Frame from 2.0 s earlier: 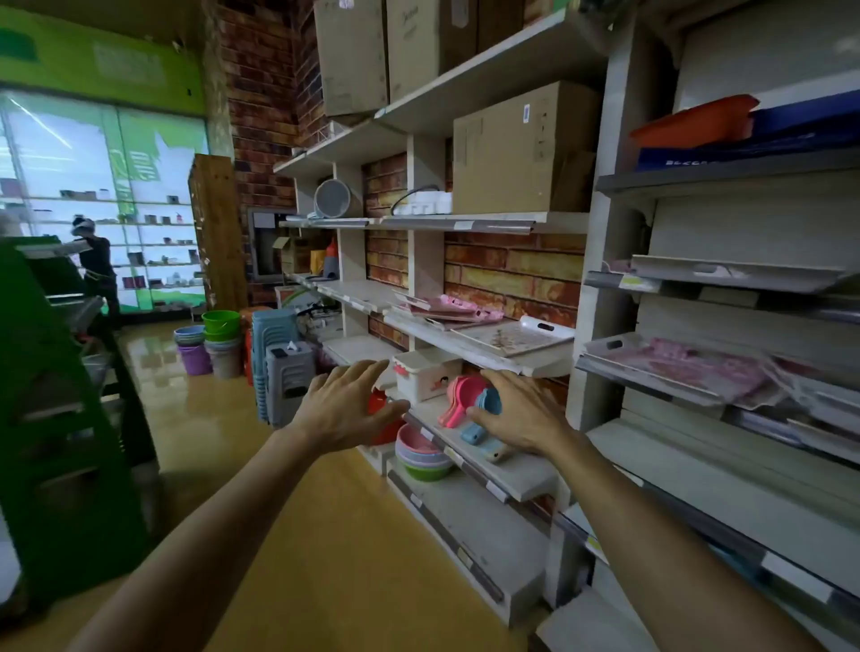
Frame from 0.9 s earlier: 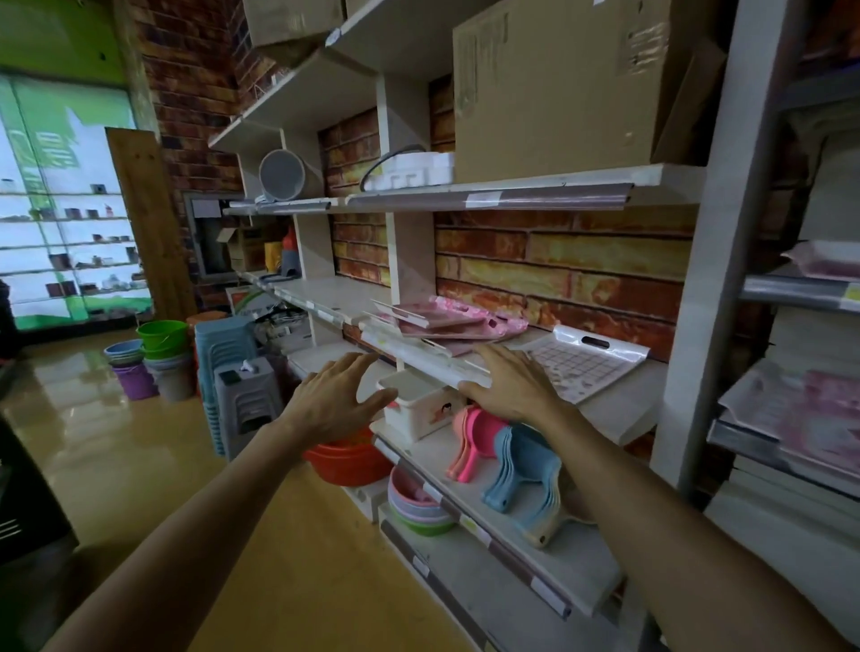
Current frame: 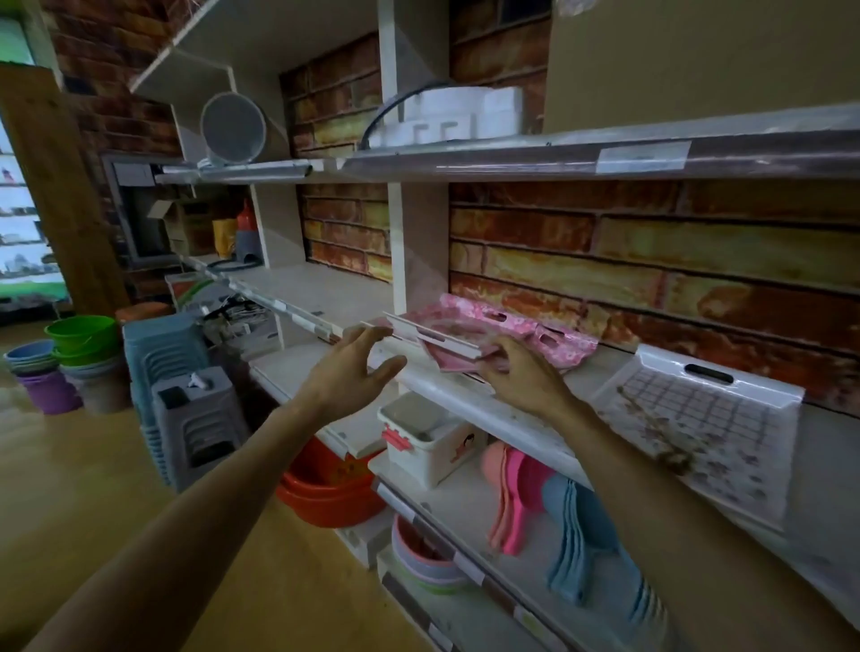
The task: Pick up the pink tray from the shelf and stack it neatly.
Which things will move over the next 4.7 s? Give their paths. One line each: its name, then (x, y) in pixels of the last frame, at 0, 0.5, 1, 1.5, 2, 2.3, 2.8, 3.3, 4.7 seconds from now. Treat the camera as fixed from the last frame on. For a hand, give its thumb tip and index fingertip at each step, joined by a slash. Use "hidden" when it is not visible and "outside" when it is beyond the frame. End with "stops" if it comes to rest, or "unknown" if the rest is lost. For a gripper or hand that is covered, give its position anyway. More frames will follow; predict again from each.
small pink floral tray: (447, 329) (455, 332) (475, 343) (485, 340) (479, 316) (481, 308) (494, 311) (503, 336) (488, 353)
left hand: (403, 356)/(391, 327) (396, 334)/(399, 316) (423, 327)/(434, 315) (425, 311)/(442, 313) (412, 288)/(425, 295) (407, 257)/(412, 257) (438, 288)/(440, 285) (459, 313)/(459, 305) (463, 326)/(456, 332)
right hand: (477, 365)/(485, 349) (479, 327)/(488, 322) (499, 314)/(510, 322) (511, 330)/(511, 332) (509, 310)/(500, 312) (506, 296)/(492, 299) (515, 294)/(504, 297) (522, 321)/(521, 334) (517, 351)/(511, 362)

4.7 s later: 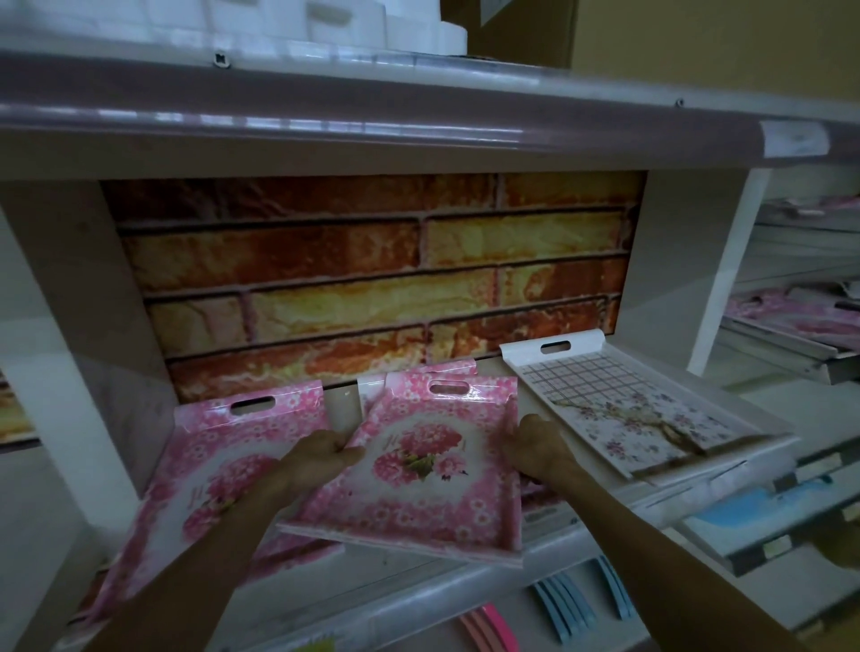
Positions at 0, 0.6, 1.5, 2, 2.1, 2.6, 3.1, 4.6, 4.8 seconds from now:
small pink floral tray: (423, 460) (393, 442) (206, 473) (209, 485) (211, 485) (218, 485) (248, 474) stops
small pink floral tray: (450, 374) (450, 374) (450, 374) (450, 374) (450, 374) (450, 374) (450, 374) (420, 401) (389, 400)
left hand: (364, 447)/(348, 466) (322, 433)/(321, 456) (138, 488)/(131, 498) (148, 498)/(139, 517) (148, 501)/(138, 516) (146, 490)/(131, 489) (295, 417)/(301, 416) (330, 354)/(327, 361) (293, 353)/(288, 363)
right hand: (498, 432)/(515, 452) (474, 396)/(484, 425) (326, 421)/(333, 447) (317, 438)/(326, 454) (315, 440)/(326, 453) (334, 429)/(349, 450) (441, 432)/(443, 440) (493, 401)/(494, 417) (461, 401)/(466, 418)

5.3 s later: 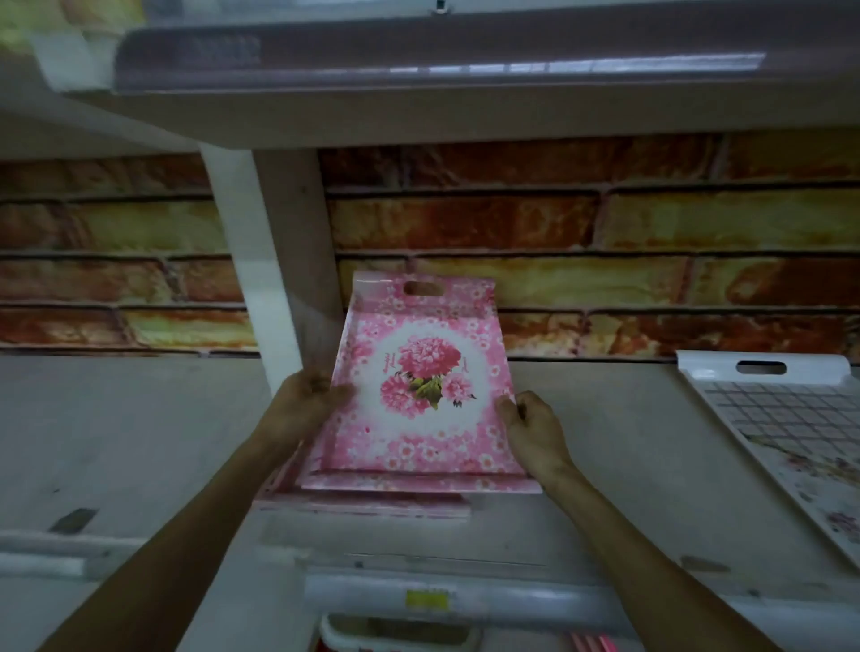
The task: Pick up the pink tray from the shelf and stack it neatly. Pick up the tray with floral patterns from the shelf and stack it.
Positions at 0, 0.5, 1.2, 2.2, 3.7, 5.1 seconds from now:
small pink floral tray: (423, 383) (398, 412) (399, 424) (407, 379) stops
left hand: (351, 388)/(347, 388) (315, 424)/(309, 417) (309, 430)/(304, 431) (701, 404)/(733, 406) outside outside
right hand: (502, 396)/(510, 421) (467, 415)/(476, 444) (461, 419)/(475, 436) outside outside unknown

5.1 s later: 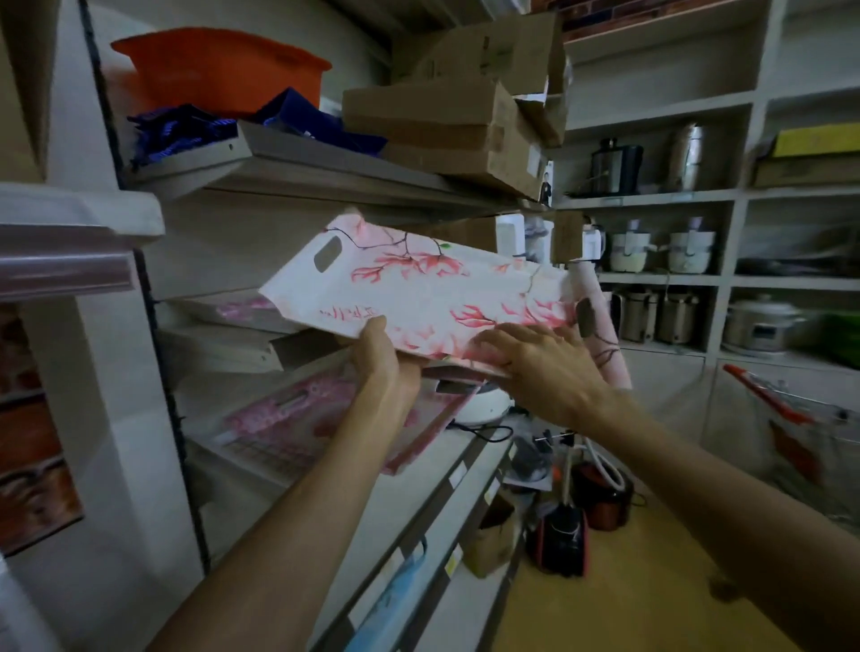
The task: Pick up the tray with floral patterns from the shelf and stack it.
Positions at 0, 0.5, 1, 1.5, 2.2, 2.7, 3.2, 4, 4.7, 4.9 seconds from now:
white tray with magnolia branches: (443, 302) (513, 431) (462, 539) outside outside outside outside outside outside outside
left hand: (394, 316)/(393, 304) (406, 393)/(411, 391) (303, 508)/(316, 500) outside outside outside outside outside outside outside/(9, 486)
right hand: (482, 377)/(476, 332) (575, 329)/(583, 299) (545, 386)/(538, 445) (299, 490)/(316, 567) outside outside outside outside (188, 515)/(182, 533) (255, 480)/(250, 492)

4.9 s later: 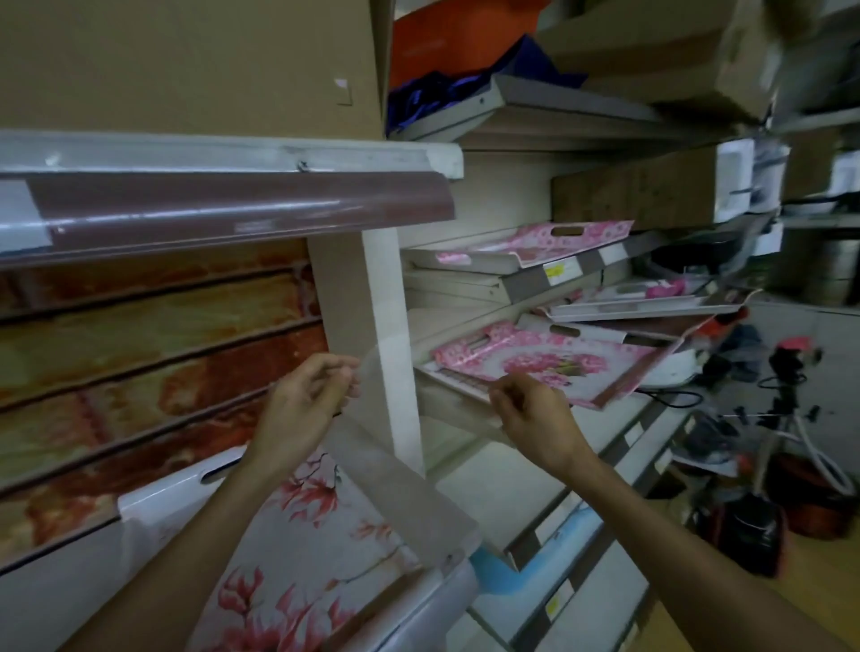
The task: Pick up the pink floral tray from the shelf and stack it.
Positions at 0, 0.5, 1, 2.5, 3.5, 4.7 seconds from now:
large pink peony tray: (524, 247) (516, 251) (509, 248) (569, 274) (567, 395) (330, 494)
left hand: (346, 372)/(359, 366) (494, 252)/(500, 245) (522, 242)/(530, 246) (735, 361)/(733, 357) (518, 353)/(500, 346) (196, 498)/(208, 541)
right hand: (495, 392)/(491, 400) (581, 339)/(573, 346) (611, 315)/(610, 328) (712, 260)/(693, 261) (731, 359)/(721, 368) (434, 398)/(421, 397)

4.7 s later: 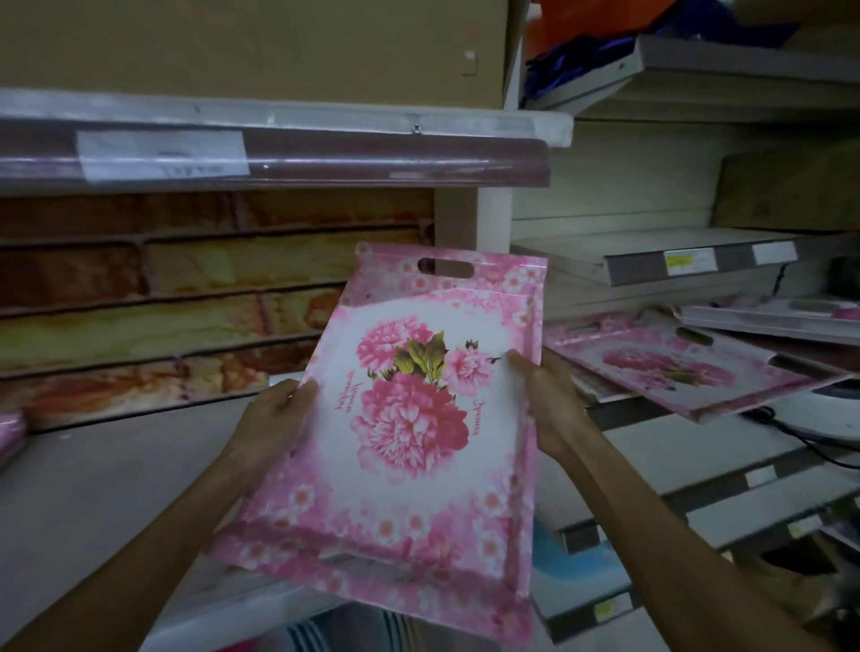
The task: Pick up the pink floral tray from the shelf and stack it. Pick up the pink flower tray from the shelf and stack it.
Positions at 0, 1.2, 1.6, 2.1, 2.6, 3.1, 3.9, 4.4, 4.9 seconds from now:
large pink peony tray: (410, 417) (352, 447) (350, 455) (353, 457) (360, 446) stops
large pink peony tray: (672, 367) (672, 367) (672, 367) (672, 367) (672, 367) (672, 367) (743, 381) (771, 403) (741, 508)
left hand: (314, 378)/(317, 411) (265, 458)/(265, 469) (263, 473)/(266, 479) (271, 467)/(259, 463) (400, 394)/(404, 393) (543, 365)/(557, 363) (650, 371)/(651, 383) (641, 390)/(645, 394) (582, 437)/(591, 445)
right hand: (509, 355)/(499, 352) (445, 467)/(428, 460) (442, 463)/(431, 466) (450, 455)/(450, 467) (560, 423)/(554, 429) (753, 389)/(722, 414) (771, 434)/(757, 429) (837, 483)/(800, 470) outside

